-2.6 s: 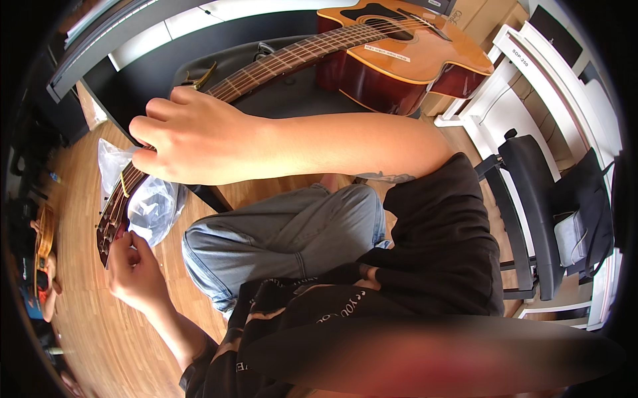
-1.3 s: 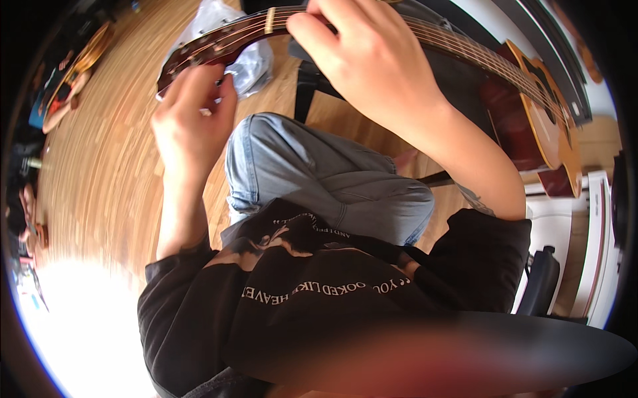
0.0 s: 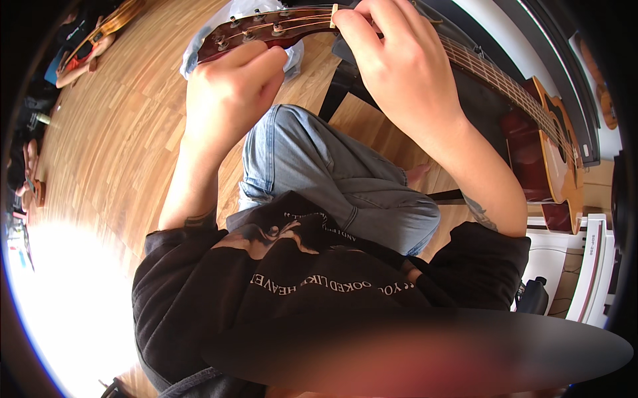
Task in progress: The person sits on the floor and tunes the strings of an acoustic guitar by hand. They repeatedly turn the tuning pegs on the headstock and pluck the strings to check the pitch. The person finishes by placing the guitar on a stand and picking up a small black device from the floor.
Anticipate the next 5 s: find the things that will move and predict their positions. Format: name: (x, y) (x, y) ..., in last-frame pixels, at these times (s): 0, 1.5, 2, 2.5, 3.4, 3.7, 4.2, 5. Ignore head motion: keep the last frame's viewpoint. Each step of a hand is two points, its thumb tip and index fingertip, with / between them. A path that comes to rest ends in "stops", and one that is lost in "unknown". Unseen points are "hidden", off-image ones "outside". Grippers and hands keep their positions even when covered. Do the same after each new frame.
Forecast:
black guitar tuning peg: hidden (255, 59) (266, 61) (273, 64) (271, 59) (272, 46) stops
left hand: (282, 58)/(276, 54) (268, 63)/(250, 56) (275, 67)/(257, 67) (274, 71)/(276, 54) (283, 61)/(264, 60) (222, 55)/(220, 27) unknown
right hand: (351, 35)/(348, 20) (348, 62)/(364, 65) (362, 45)/(361, 33) (361, 54)/(360, 49) (345, 77)/(350, 67) (480, 112)/(473, 85) (511, 224)/(498, 189) (576, 233)/(575, 199)

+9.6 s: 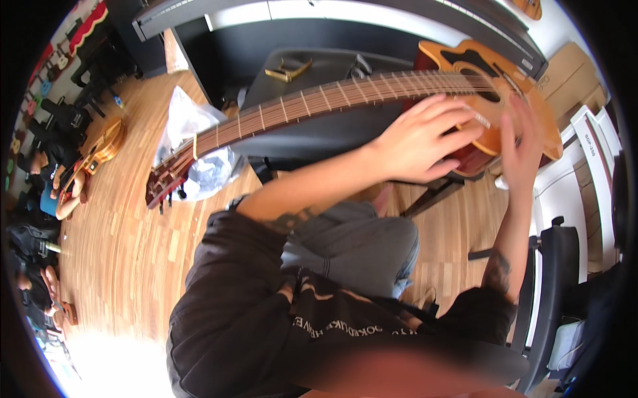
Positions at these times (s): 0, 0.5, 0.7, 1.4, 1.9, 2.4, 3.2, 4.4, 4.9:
small black device with battery pack and cable: (426, 311) (426, 311) (426, 311) (426, 311) (423, 317) (436, 315) (434, 312) (322, 319) (141, 332)
left hand: (451, 165)/(477, 134) (279, 244)/(277, 221) (272, 243)/(269, 221) (266, 237)/(263, 217) (266, 238)/(263, 219) (266, 241)/(262, 221) (268, 244)/(264, 222) (199, 306)/(188, 303) (212, 301)/(202, 296)
right hand: (502, 118)/(513, 99) (391, 257)/(416, 236) (372, 265)/(397, 245) (405, 311)/(428, 313) (392, 317)/(415, 314) (417, 318)/(438, 315) (413, 320)/(445, 306) (321, 336)/(368, 257) (203, 380)/(222, 308)

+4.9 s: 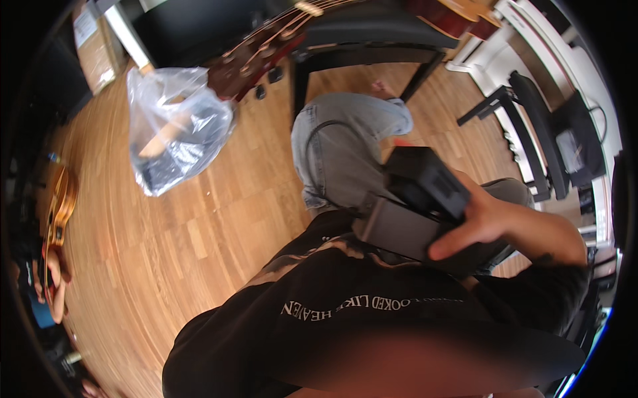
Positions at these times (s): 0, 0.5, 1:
small black device with battery pack and cable: (414, 207) (485, 153) (478, 107)
left hand: (268, 276)/(253, 280) (266, 283)/(254, 288) (337, 178)/(318, 188)
right hand: (439, 261)/(402, 153) (521, 185)/(432, 127) (505, 120)/(441, 95)

